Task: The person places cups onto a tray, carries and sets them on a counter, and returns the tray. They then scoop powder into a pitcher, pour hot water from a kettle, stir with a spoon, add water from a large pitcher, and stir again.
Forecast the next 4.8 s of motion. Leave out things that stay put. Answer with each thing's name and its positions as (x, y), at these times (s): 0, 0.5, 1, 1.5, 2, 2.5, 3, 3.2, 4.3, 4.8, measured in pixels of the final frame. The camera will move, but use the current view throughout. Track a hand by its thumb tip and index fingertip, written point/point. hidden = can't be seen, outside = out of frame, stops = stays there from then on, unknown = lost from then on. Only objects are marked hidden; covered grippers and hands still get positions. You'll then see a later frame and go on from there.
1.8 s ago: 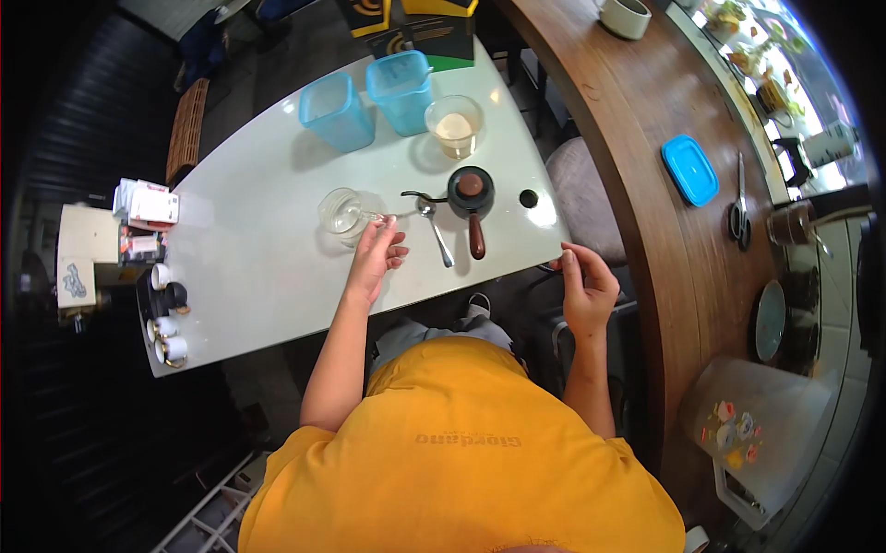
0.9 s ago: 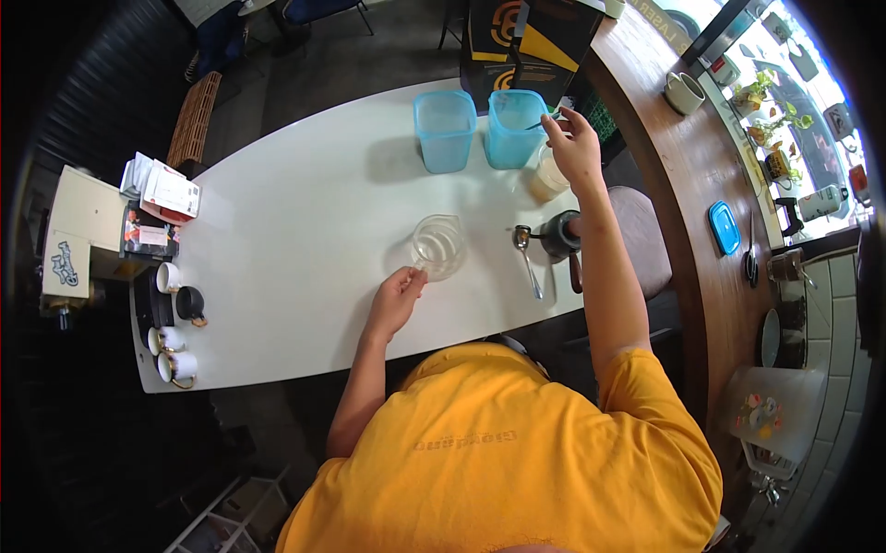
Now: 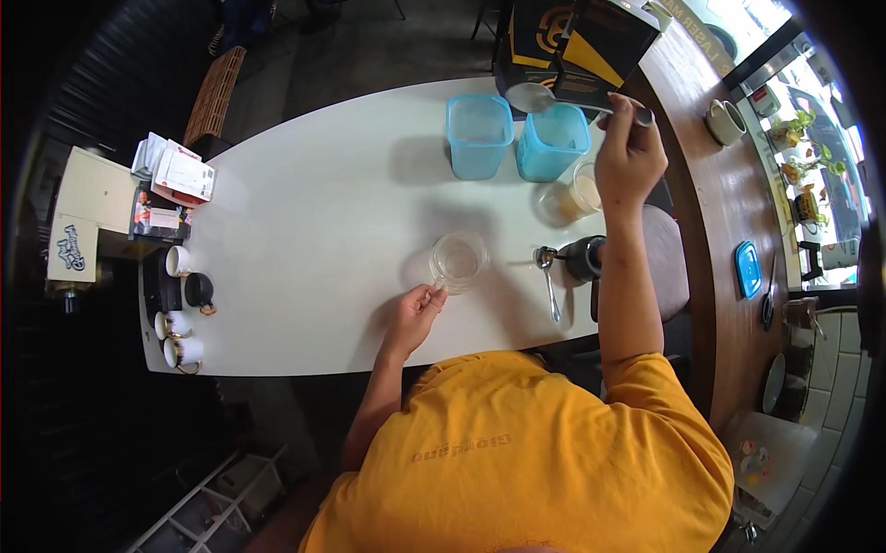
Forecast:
clear glass pitcher: (458, 261) (451, 271) (451, 271) (449, 273) (436, 252) (420, 259) (419, 289) (424, 296) (494, 271) (500, 271)
long metal scooping spoon: (576, 105) (499, 113) (487, 130) (538, 117) (528, 190) (554, 163) (500, 124) (510, 117) (513, 129) (513, 129)
left hand: (444, 292)/(444, 301) (426, 331)/(420, 315) (397, 344)/(399, 333) (423, 312)/(425, 304) (417, 281)/(420, 300) (403, 296)/(411, 315) (401, 326)/(410, 340) (408, 328)/(415, 343) (472, 295)/(472, 311) (476, 291)/(481, 307)
right hand: (620, 103)/(613, 99) (501, 109)/(506, 119) (500, 112)/(504, 122) (574, 110)/(566, 115) (585, 186)/(571, 185) (606, 184)/(600, 169) (510, 113)/(515, 116) (504, 119)/(510, 122) (598, 294)/(583, 300) (604, 286)/(587, 295)

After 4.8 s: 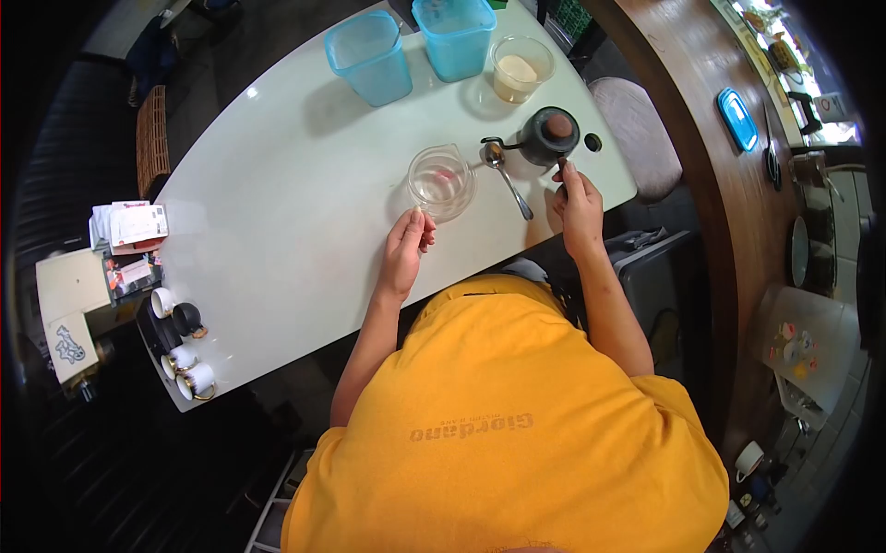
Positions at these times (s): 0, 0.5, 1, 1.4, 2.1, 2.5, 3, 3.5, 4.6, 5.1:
clear glass pitcher: (439, 182) (437, 181) (437, 185) (437, 183) (432, 188) (440, 180) (418, 182) (439, 189) (427, 192) (428, 187)
black gooseneck kettle with wooden handle: (550, 135) (527, 110) (502, 104) (503, 98) (514, 93) (508, 98) (509, 97) (506, 93) (510, 91) (498, 100)
left hand: (416, 213)/(431, 229) (422, 218)/(435, 223) (423, 218)/(431, 236) (424, 218)/(433, 236) (421, 225)/(431, 242) (439, 224)/(452, 234) (422, 227)/(433, 233) (439, 233)/(451, 242) (422, 237)/(435, 246) (435, 232)/(445, 241)
right hand: (567, 165)/(552, 180) (560, 154)/(549, 165) (541, 148)/(538, 142) (542, 143)/(542, 136) (552, 141)/(550, 135) (547, 145)/(546, 139) (548, 145)/(547, 137) (545, 142)/(545, 137) (547, 140)/(546, 134) (536, 147)/(536, 138)

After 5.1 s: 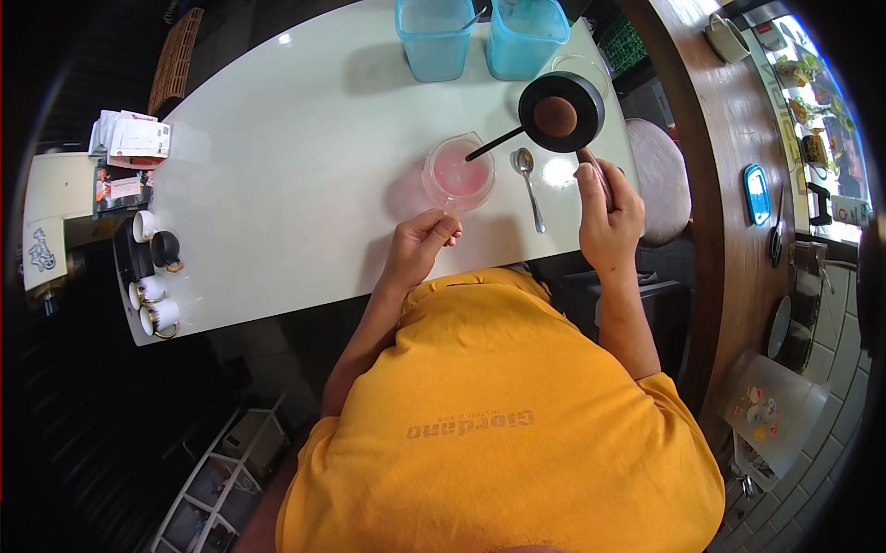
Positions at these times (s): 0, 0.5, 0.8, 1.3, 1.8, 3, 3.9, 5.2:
clear glass pitcher: (458, 174) (462, 178) (469, 183) stops
black gooseneck kettle with wooden handle: (561, 112) (558, 111) (561, 110) (570, 126) (597, 165) stops
small metal spoon: (530, 189) (530, 189) (530, 189) (530, 189) (530, 189) (530, 189) (568, 201) (486, 183)
left hand: (453, 220)/(459, 232) (450, 221)/(457, 233) (456, 226)/(462, 238) (452, 220)/(460, 231) (458, 218)/(462, 235) (455, 215)/(460, 227) (399, 228)/(403, 223) (423, 231)/(422, 222)
right hand: (585, 167)/(584, 159) (583, 167)/(582, 159) (584, 168)/(583, 160) (592, 178)/(580, 182) (614, 203)/(595, 212) (611, 254)/(600, 249) (610, 229)/(601, 221) (490, 179)/(487, 173)

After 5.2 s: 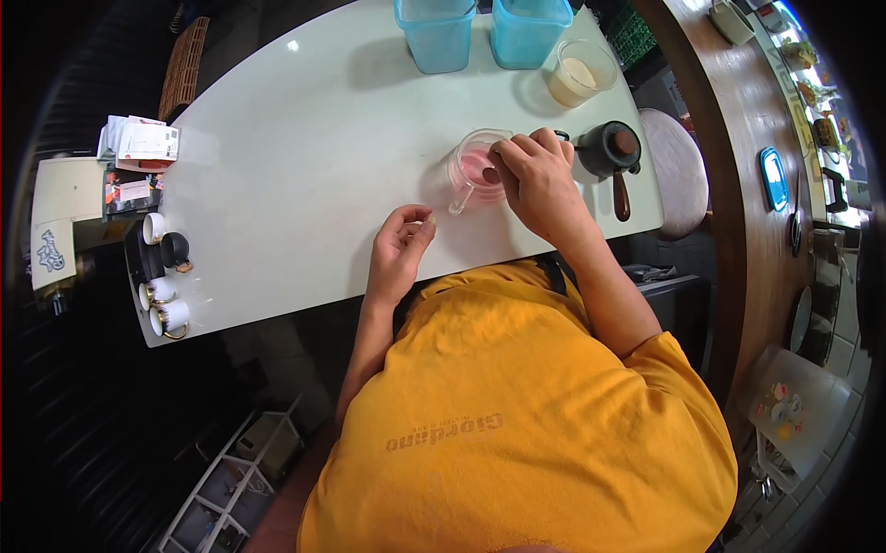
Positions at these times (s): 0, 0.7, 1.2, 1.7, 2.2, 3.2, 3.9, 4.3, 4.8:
clear glass pitcher: (479, 169) (479, 169) (479, 169) (481, 166) (481, 165) (461, 174) stops
small metal spoon: (496, 170) (483, 157) (489, 171) (481, 163) (481, 163) (468, 155) (466, 161) stops
left hand: (431, 222)/(430, 213) (438, 222)/(436, 213) (443, 222)/(440, 213) (450, 218)/(444, 203) (465, 207)/(465, 199) (440, 210)/(446, 212) (439, 211)/(445, 207) (435, 220)/(436, 204) (405, 234)/(406, 225)
right hand: (500, 164)/(496, 158) (498, 170)/(486, 159) (503, 172)/(496, 166) (494, 169)/(487, 160) (495, 166)/(490, 161) (475, 152)/(468, 145) (473, 135)/(464, 121) (472, 2)/outside outside/(452, 7)

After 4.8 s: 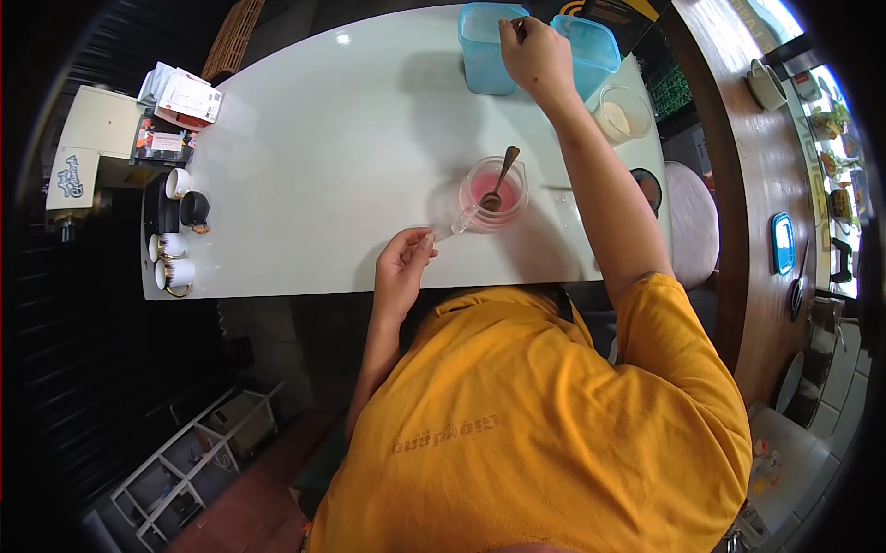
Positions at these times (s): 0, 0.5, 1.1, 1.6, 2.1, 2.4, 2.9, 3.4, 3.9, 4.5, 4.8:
long metal scooping spoon: (521, 30) (533, 29) (533, 33) (543, 29) (543, 28) (543, 30) (588, 50) (587, 188) (584, 197) (549, 34) (518, 39)
left hand: (429, 239)/(431, 231) (429, 241)/(433, 232) (424, 236)/(428, 231) (430, 235)/(434, 230) (431, 237)/(435, 231) (433, 235)/(437, 230) (444, 231)/(446, 224) (467, 225)/(466, 228) (464, 228)/(465, 228) (431, 234)/(434, 227) (417, 240)/(419, 235)
right hand: (500, 24)/(513, 35) (516, 20)/(524, 32) (552, 13)/(554, 22) (571, 13)/(569, 23) (572, 15)/(570, 22) (575, 17)/(570, 23) (663, 57)/(645, 52) (661, 211)/(640, 205) (636, 238)/(625, 228) (581, 28)/(577, 29) (511, 26)/(524, 35)

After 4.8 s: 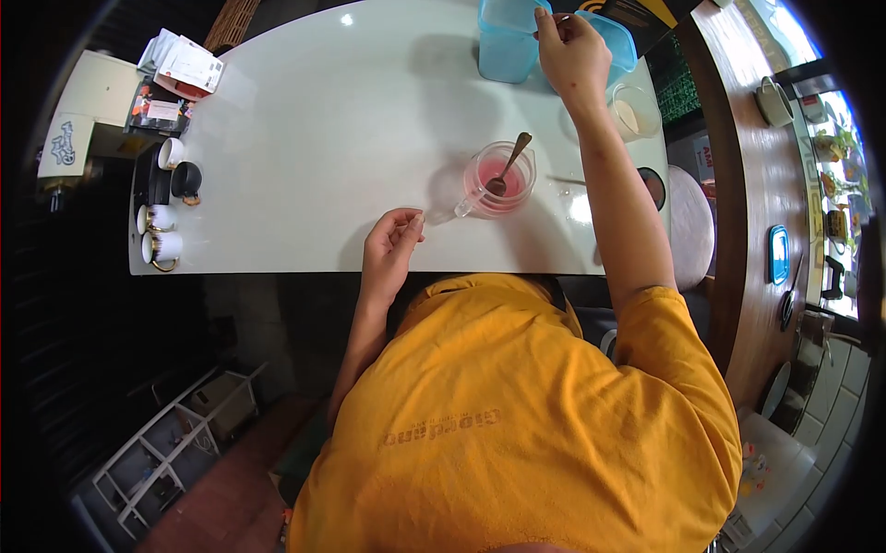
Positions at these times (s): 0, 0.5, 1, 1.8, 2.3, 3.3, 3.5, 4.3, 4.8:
black gooseneck kettle with wooden handle: (647, 188) (647, 188) (647, 188) (638, 161) (621, 148) (615, 141) (608, 144) (605, 141) (616, 143)
left hand: (420, 220)/(422, 215) (434, 215)/(435, 211) (458, 208)/(459, 203) (472, 207)/(476, 210) stops
right hand: (537, 14)/(547, 25) (551, 39)/(572, 32) (641, 225)/(653, 228) (632, 200)/(619, 198) (619, 186)/(620, 182) (614, 181)/(617, 178) (608, 185)/(609, 180) (604, 182)/(607, 178) (616, 187)/(619, 183)

